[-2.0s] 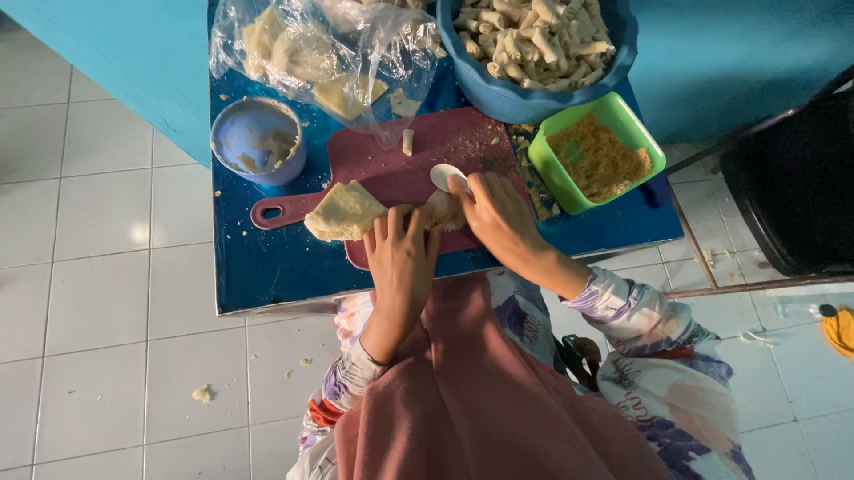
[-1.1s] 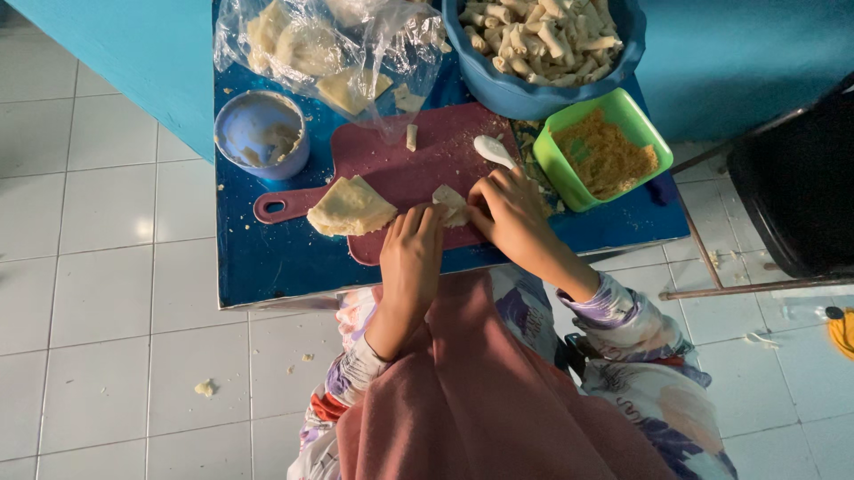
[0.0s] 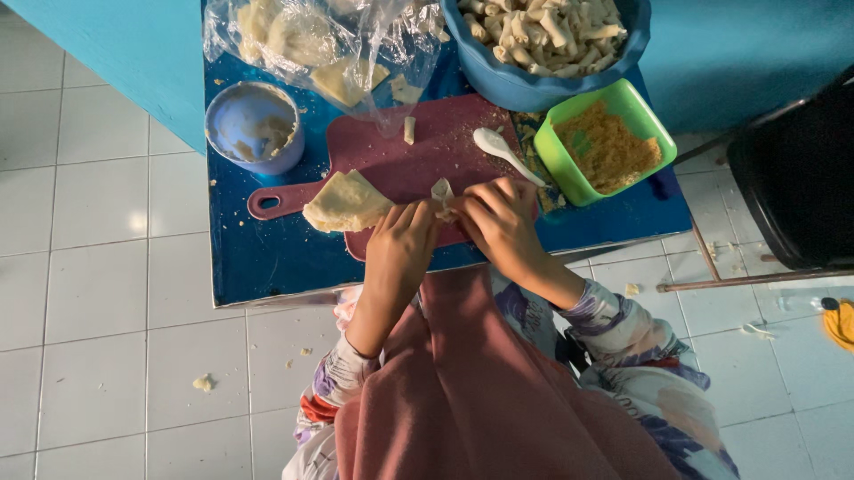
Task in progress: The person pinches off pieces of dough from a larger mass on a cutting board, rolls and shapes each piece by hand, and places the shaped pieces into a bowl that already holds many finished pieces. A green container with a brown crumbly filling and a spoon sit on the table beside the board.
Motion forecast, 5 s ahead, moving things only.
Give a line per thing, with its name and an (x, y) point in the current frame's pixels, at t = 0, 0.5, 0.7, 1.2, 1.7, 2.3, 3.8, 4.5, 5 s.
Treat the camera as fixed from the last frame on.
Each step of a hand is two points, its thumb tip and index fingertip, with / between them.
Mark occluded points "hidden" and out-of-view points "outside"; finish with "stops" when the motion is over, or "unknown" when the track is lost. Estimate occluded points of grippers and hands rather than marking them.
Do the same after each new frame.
small rolled dough piece: (410, 129) (410, 129) (410, 129) (410, 129) (410, 129) (410, 129) hidden (449, 109) hidden
thin dough wrapper: (443, 199) (442, 197) (442, 196) (441, 195) (443, 193) (441, 195) (432, 190) (456, 114) hidden
left hand: (437, 221)/(435, 207) (436, 223)/(434, 212) (434, 214)/(431, 210) (435, 202)/(430, 188) (431, 208)/(436, 187) (430, 202)/(436, 164) (405, 143)/(402, 118) (443, 138)/(441, 122) (361, 186)/(352, 157)
right hand: (457, 215)/(455, 203) (450, 210)/(449, 201) (450, 228)/(450, 207) (451, 204)/(450, 190) (449, 208)/(443, 191) (451, 203)/(443, 185) (438, 194)/(440, 184) (468, 117)/(466, 108) (531, 52)/(546, 52)

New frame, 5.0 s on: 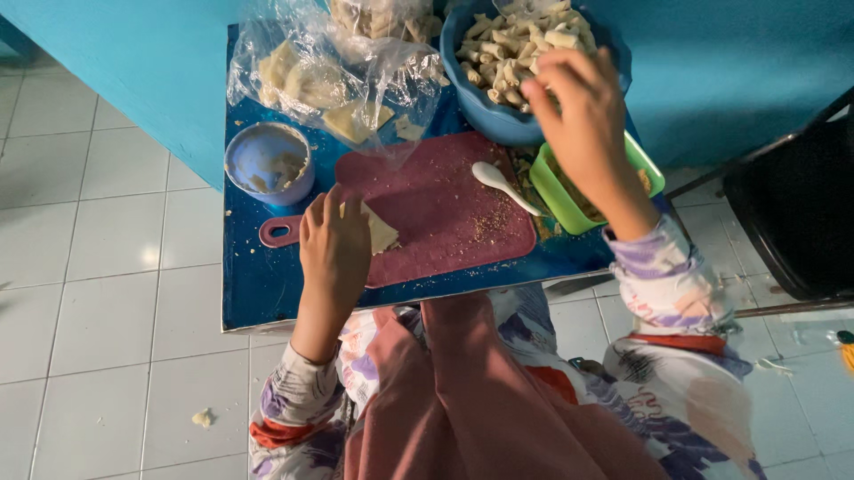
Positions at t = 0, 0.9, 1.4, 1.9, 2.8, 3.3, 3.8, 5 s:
white plastic spoon: (502, 184) (388, 178) (407, 181) (407, 181) (407, 181) (407, 181) (407, 181) (396, 181)
stack of dough wrappers: (370, 231) (354, 232) (381, 254) (493, 178) (502, 222) (425, 231) (355, 220) (355, 220)
left hand: (366, 217)/(358, 190) (358, 239)/(331, 214) (350, 262)/(330, 215) (370, 260)/(366, 229) (351, 238)/(333, 198) (406, 253)/(378, 195) (350, 223)/(341, 195) (399, 197)/(391, 197)
right hand: (525, 95)/(538, 94) (393, 192)/(398, 174) (381, 254)/(369, 220) (499, 189)/(495, 166) (491, 201)/(483, 179) (419, 229)/(407, 205) (471, 205)/(465, 178) (425, 191)/(417, 162)

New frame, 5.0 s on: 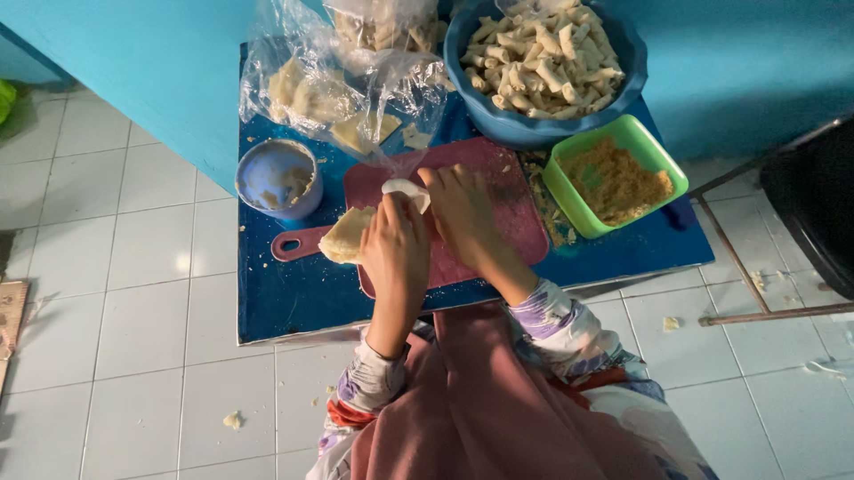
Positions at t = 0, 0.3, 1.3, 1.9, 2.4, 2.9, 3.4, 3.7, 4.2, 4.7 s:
white plastic spoon: (407, 189) (471, 178) (454, 205) hidden hidden hidden (435, 258) (447, 251) (483, 191) (495, 204)
light blue cup of paste: (279, 179) (279, 179) (301, 173) (431, 232) (439, 236) (438, 236) (421, 232) (420, 231) (291, 180) (279, 179)
thin dough wrapper: (418, 203) (459, 210) (479, 225) stops
left hand: (411, 205)/(403, 205) (462, 219)/(452, 225) (344, 200)/(239, 161) (446, 259)/(388, 220) (445, 269)/(418, 241) (427, 259)/(436, 246) (435, 255)/(395, 239) (438, 252)/(389, 234) (346, 205)/(240, 179) (339, 204)/(247, 186)
right hand: (438, 197)/(429, 168) (493, 201)/(487, 184) (473, 227)/(462, 203) (428, 255)/(409, 231) (442, 273)/(434, 258) (446, 265)/(440, 261) (462, 252)/(440, 256) (471, 254)/(447, 256) (507, 217)/(483, 196) (511, 220)/(489, 208)

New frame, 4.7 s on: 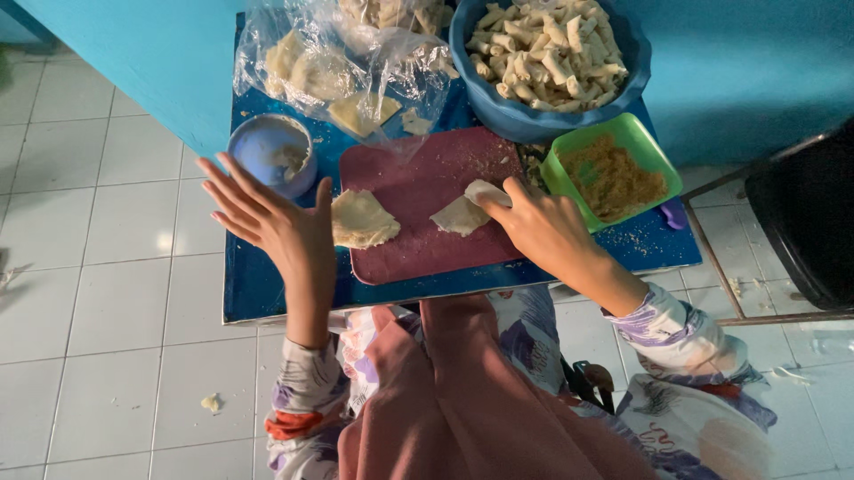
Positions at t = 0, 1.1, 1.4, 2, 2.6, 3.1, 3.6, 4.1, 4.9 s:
white plastic spoon: (490, 196) (480, 188) (502, 172) (502, 191) stops
thin dough wrapper: (459, 216) (465, 213) (470, 214) (460, 218) (457, 220) (453, 222) (442, 219) (450, 219) (455, 216)
left hand: (332, 187)/(238, 162) (453, 221)/(439, 215) (462, 214)/(447, 208) (445, 223)/(435, 211) (440, 232)/(430, 216) (450, 241)/(430, 218) (450, 243)/(426, 211) (439, 237)/(422, 215) (454, 237)/(439, 228)
right hand: (505, 213)/(484, 200) (502, 213)/(497, 204) (526, 203)/(513, 190) (594, 163)/(610, 167) (590, 195)/(589, 195) (529, 191)/(538, 195) (455, 240)/(448, 230) (464, 229)/(464, 220) (466, 229)/(471, 216)

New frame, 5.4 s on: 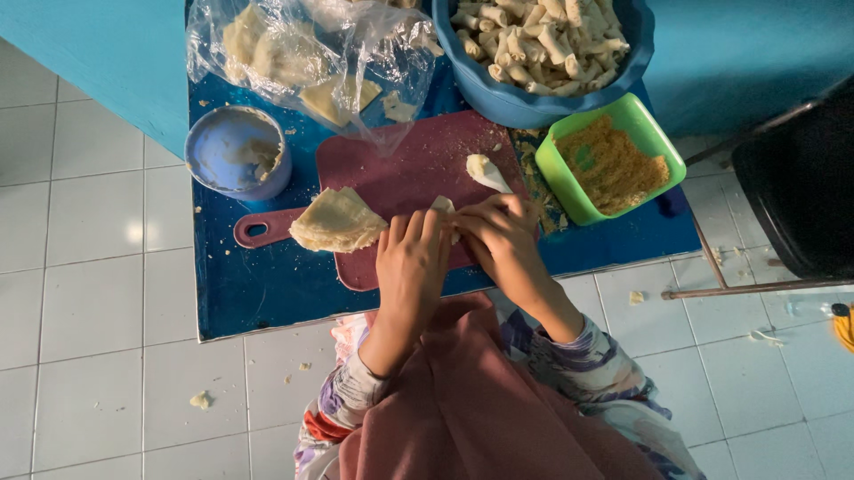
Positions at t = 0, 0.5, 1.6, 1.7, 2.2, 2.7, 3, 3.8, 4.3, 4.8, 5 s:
thin dough wrapper: (443, 212) (442, 207) (443, 211) (443, 210) (442, 208) (436, 203) (429, 200) (437, 142) stops
thin dough wrapper: hidden hidden hidden hidden hidden hidden hidden hidden (340, 200) (329, 198) (296, 178)
left hand: (449, 230)/(438, 219) (442, 225)/(435, 221) (438, 226)/(433, 218) (435, 227)/(435, 217) (436, 225)/(434, 193) (421, 228)/(422, 194) (379, 232)/(378, 193) (356, 225)/(350, 213) (344, 211)/(339, 213) (311, 193)/(300, 183) (287, 181)/(273, 171)
right hand: (462, 234)/(452, 217) (454, 232)/(451, 219) (461, 229)/(453, 211) (462, 226)/(454, 209) (454, 229)/(446, 208) (449, 218)/(439, 196) (447, 214)/(436, 190) (410, 226)/(388, 208) (396, 234)/(369, 214) stops

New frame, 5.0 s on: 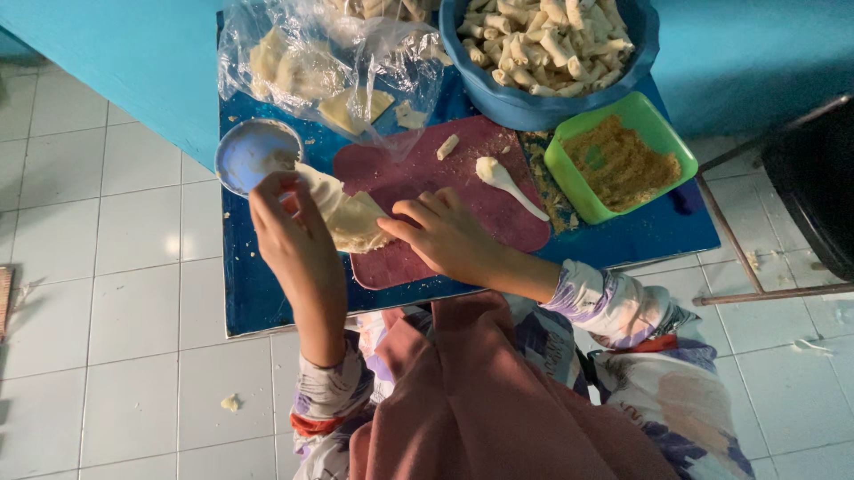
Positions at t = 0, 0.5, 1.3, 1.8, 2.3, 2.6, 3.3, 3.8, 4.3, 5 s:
white plastic spoon: (506, 183) (499, 175) (468, 199) (464, 182) (464, 189) (491, 166) (498, 182) stops
thin dough wrapper: (315, 185) (467, 206) (461, 218) (462, 215) (462, 216) (465, 218) (464, 220) (472, 218) (470, 219) (455, 221)
left hand: (307, 188)/(294, 180) (470, 222)/(468, 210) (465, 253)/(470, 228) (463, 250)/(467, 232) (462, 250)/(464, 230) (458, 249)/(460, 231) (445, 237)/(431, 217) (460, 231)/(447, 215) (459, 227)/(437, 205) (464, 235)/(433, 202)
right hand: (411, 238)/(384, 219) (511, 193)/(509, 162) (490, 222)/(460, 205) (488, 208)/(467, 186) (487, 214)/(469, 196) (504, 186)/(507, 184) (599, 187)/(589, 174) (595, 183)/(595, 182) (553, 174)/(562, 179) (468, 229)/(471, 217)

